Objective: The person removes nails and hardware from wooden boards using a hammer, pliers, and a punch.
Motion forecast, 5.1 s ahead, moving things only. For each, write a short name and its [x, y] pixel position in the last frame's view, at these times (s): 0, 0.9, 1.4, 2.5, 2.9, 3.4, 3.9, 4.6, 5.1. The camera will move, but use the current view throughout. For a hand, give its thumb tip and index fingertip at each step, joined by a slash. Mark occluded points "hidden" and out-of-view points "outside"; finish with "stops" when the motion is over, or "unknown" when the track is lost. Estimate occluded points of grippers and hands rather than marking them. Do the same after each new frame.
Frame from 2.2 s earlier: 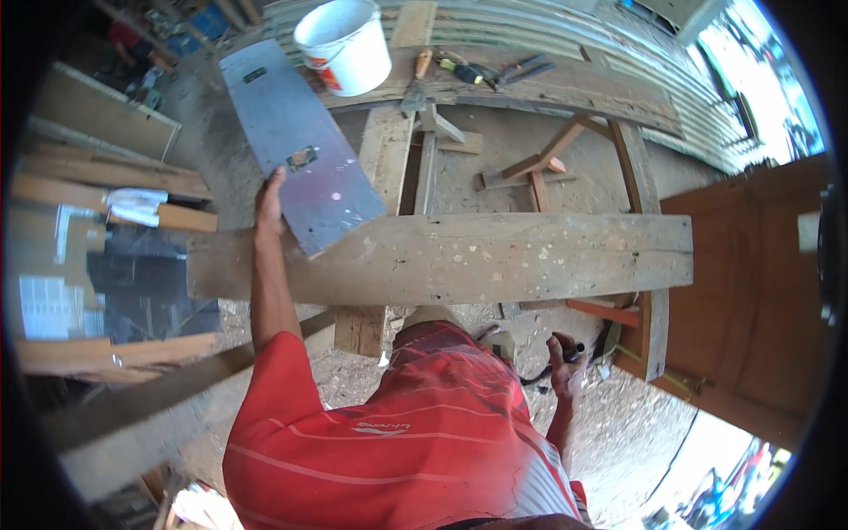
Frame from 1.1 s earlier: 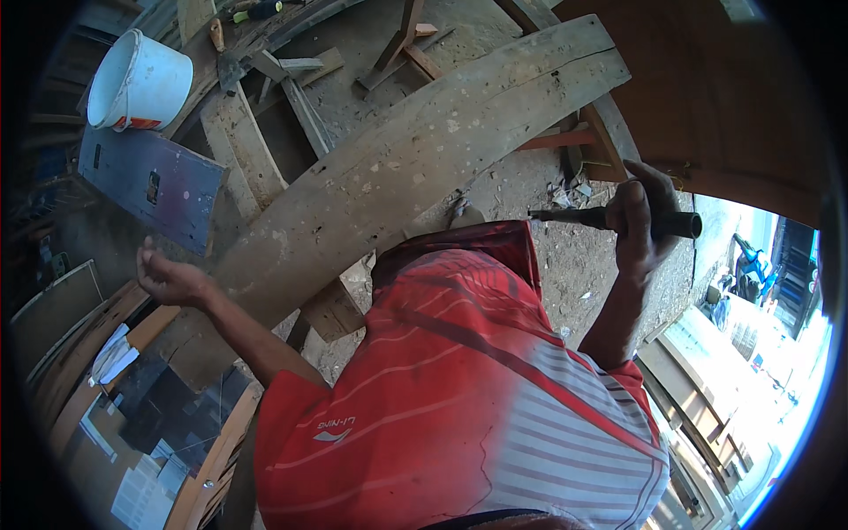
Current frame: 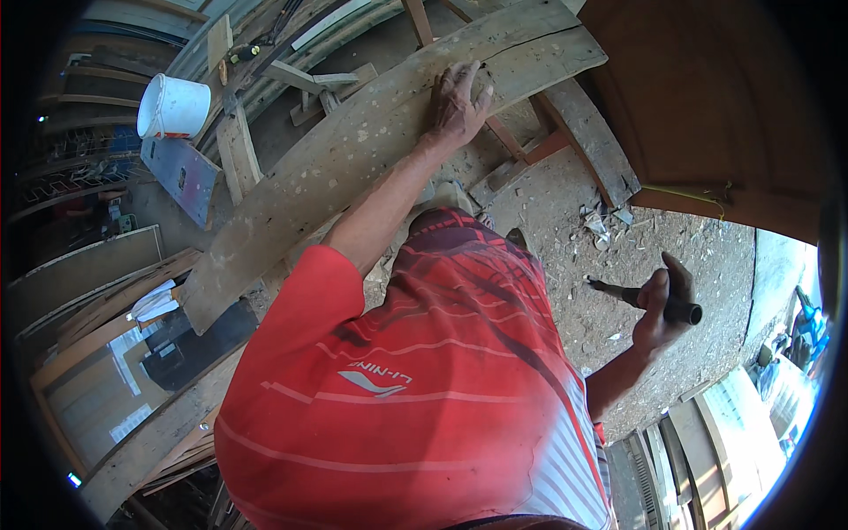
claw hammer: [649, 301] [621, 55] [602, 80] [559, 35] stops
long black pincer pliers: [282, 21] [282, 21] [300, 2] [509, 18] [487, 31] [489, 32] [473, 18] [419, 10] outside
left hand: [490, 93]/[481, 68] [504, 87]/[496, 82] [293, 11]/[280, 8] [474, 12]/[467, 11] [473, 47]/[466, 45] [484, 56]/[472, 52] [457, 80]/[441, 71] [458, 87]/[445, 78] [502, 86]/[492, 80]
right hand: [662, 272]/[664, 255] [694, 27]/[677, 24] [659, 90]/[637, 94] outside/[533, 4] [505, 7]/[502, 12] [481, 28]/[468, 18] outside/[469, 35] outside outside

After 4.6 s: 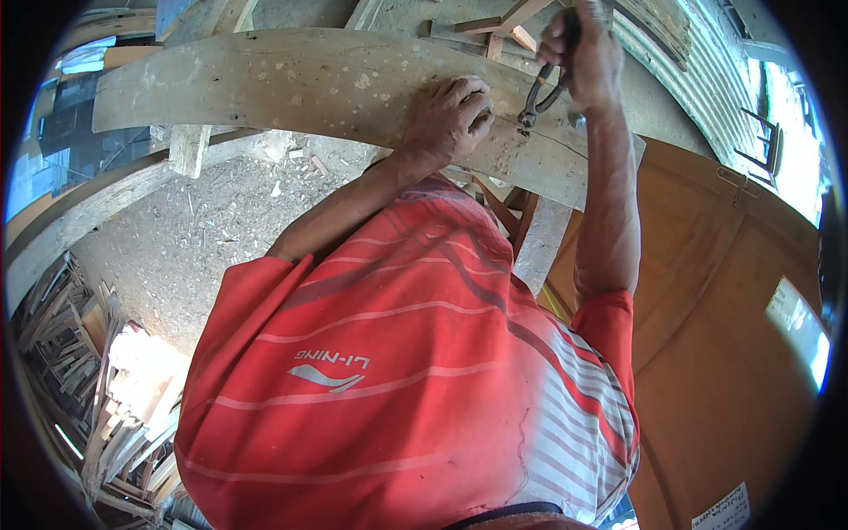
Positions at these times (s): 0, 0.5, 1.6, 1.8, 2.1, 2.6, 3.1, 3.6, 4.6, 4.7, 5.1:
long black pincer pliers: [550, 77] [608, 147] [555, 273] [566, 260] [562, 251] [566, 234] [551, 213] [533, 224] [518, 183] [507, 183] [463, 185]
left hand: [488, 120]/[487, 104] [519, 165]/[519, 149] [474, 218]/[517, 205] [502, 163]/[527, 119] [535, 173]/[559, 127] [455, 172]/[486, 121] [432, 174]/[460, 120] [401, 168]/[419, 118] [355, 157]/[363, 123] [353, 151]/[361, 123] [353, 140]/[359, 121]
right hand: outside/[570, 33] [711, 137]/[659, 130] [612, 330]/[605, 281] [616, 336]/[616, 279] [614, 341]/[617, 277] [616, 322]/[617, 255] [602, 315]/[591, 235] [588, 321]/[580, 241] [580, 254]/[563, 205] [564, 245]/[548, 201] [506, 245]/[494, 207]

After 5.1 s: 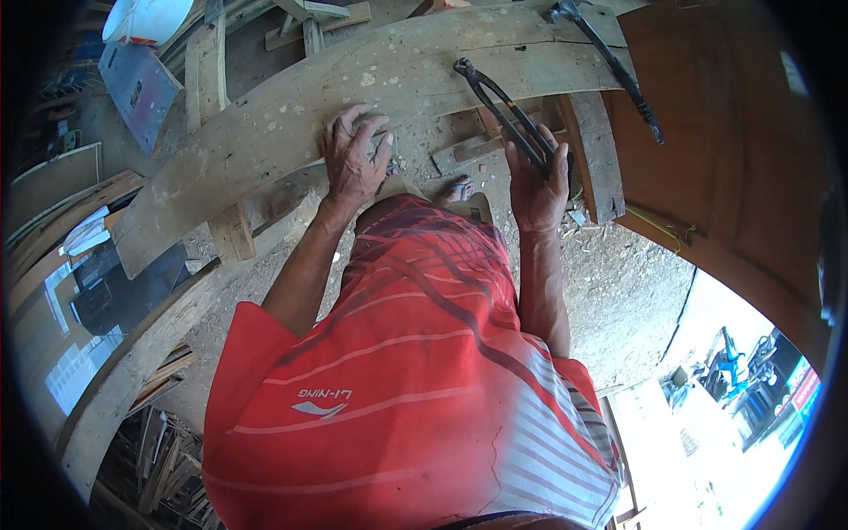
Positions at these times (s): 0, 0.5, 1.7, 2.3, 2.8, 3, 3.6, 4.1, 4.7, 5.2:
claw hammer: [615, 65] [615, 65] [615, 65] [615, 65] [600, 47] [604, 55] [520, 254] [463, 240] [464, 209] [451, 210]
long black pincer pliers: [507, 117] [482, 133] [501, 47] [489, 54] stops
black and yellow handled punch: hidden hidden outside outside [343, 35] [395, 41] [429, 73] [420, 81] [436, 105] [431, 114]
left hand: [389, 139]/[385, 119] [397, 150]/[391, 123] outside outside [356, 58]/[362, 37] [409, 66]/[405, 49] [454, 101]/[447, 93] [451, 115]/[431, 106] [450, 145]/[438, 128] [447, 144]/[442, 129]
right hand: [574, 151]/[543, 128] [494, 166]/[488, 163] [502, 90]/[518, 86] [578, 101]/[599, 96] [613, 74]/[623, 69] [610, 88]/[619, 89] [518, 249]/[540, 227] [453, 233]/[473, 220] [448, 220]/[483, 205] [447, 232]/[466, 219]

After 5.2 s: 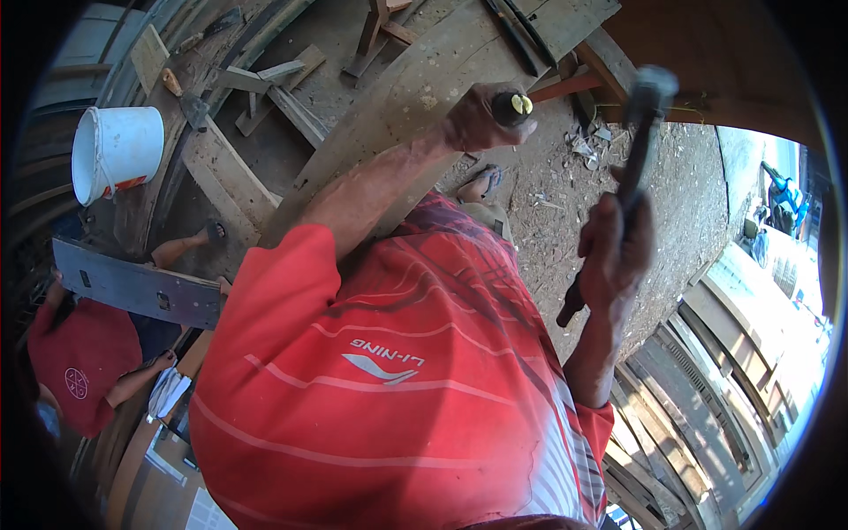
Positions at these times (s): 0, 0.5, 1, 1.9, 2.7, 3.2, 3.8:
claw hammer: [628, 185] [585, 189] [572, 188] [611, 232] [705, 270] [704, 281] [668, 233]
right hand: [623, 204]/[616, 186] [574, 202]/[577, 205] [562, 186]/[568, 196] [593, 212]/[589, 204] [686, 249]/[684, 218] [742, 264]/[712, 250] [612, 206]/[612, 211]

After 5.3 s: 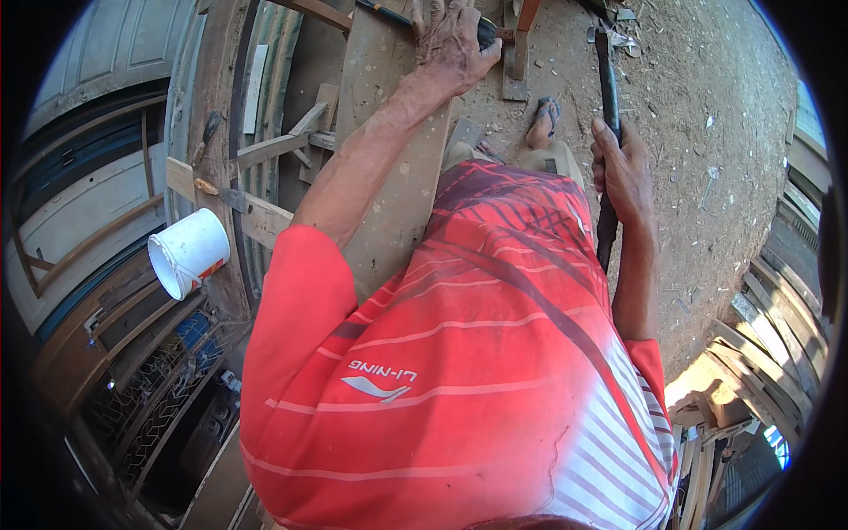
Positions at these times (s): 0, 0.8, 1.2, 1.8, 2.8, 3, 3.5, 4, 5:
claw hammer: [611, 132] [614, 151] [537, 143] [479, 201] [457, 235] [479, 251] [501, 186] [488, 193] [550, 153]
black and yellow handled punch: [482, 33] [399, 82] [398, 126] [419, 137] [420, 145] [421, 145] [429, 138] [429, 134] [445, 145]
left hand: [497, 41]/outside [426, 84]/[407, 65] [431, 122]/[412, 107] [446, 133]/[431, 122] [445, 133]/[430, 124] [447, 134]/[432, 124] [450, 127]/[434, 118] [455, 124]/[437, 114] [462, 155]/[452, 134]
right hand: [597, 119]/[600, 141] [600, 138]/[601, 154] [534, 176]/[549, 166] [500, 224]/[507, 209] [493, 245]/[502, 234] [509, 226]/[514, 216] [515, 208]/[517, 195] [506, 209]/[512, 202] [548, 182]/[561, 182]

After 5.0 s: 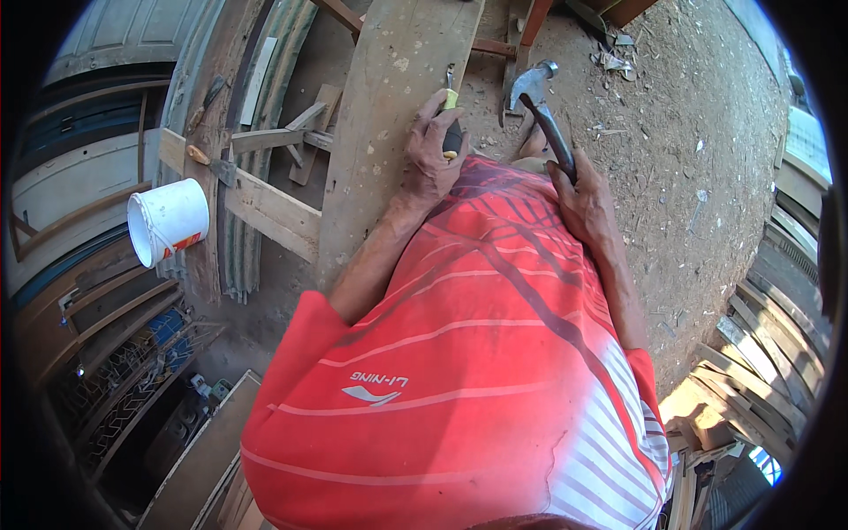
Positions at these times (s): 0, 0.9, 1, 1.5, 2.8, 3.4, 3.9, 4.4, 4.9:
claw hammer: [554, 139] [558, 143] [558, 143] [556, 145] [504, 150] [472, 200] [494, 199] [565, 129] [575, 145]
black and yellow handled punch: [450, 123] [403, 94] [398, 89] [408, 85] [441, 95] [433, 108] [436, 105] [458, 123] [491, 123]
left hand: [466, 137]/[459, 110] [430, 89]/[411, 75] [426, 84]/[404, 75] [436, 83]/[413, 70] [463, 99]/[449, 80] [464, 105]/[445, 83] [470, 106]/[449, 80] [481, 119]/[477, 105] [504, 115]/[499, 104]
right hand: [552, 167]/[564, 170] [556, 170]/[566, 170] [556, 171]/[565, 168] [554, 171]/[563, 162] [518, 172]/[529, 161] [502, 204]/[510, 185] [511, 179]/[520, 169] [564, 161]/[575, 165] [568, 176]/[580, 183]

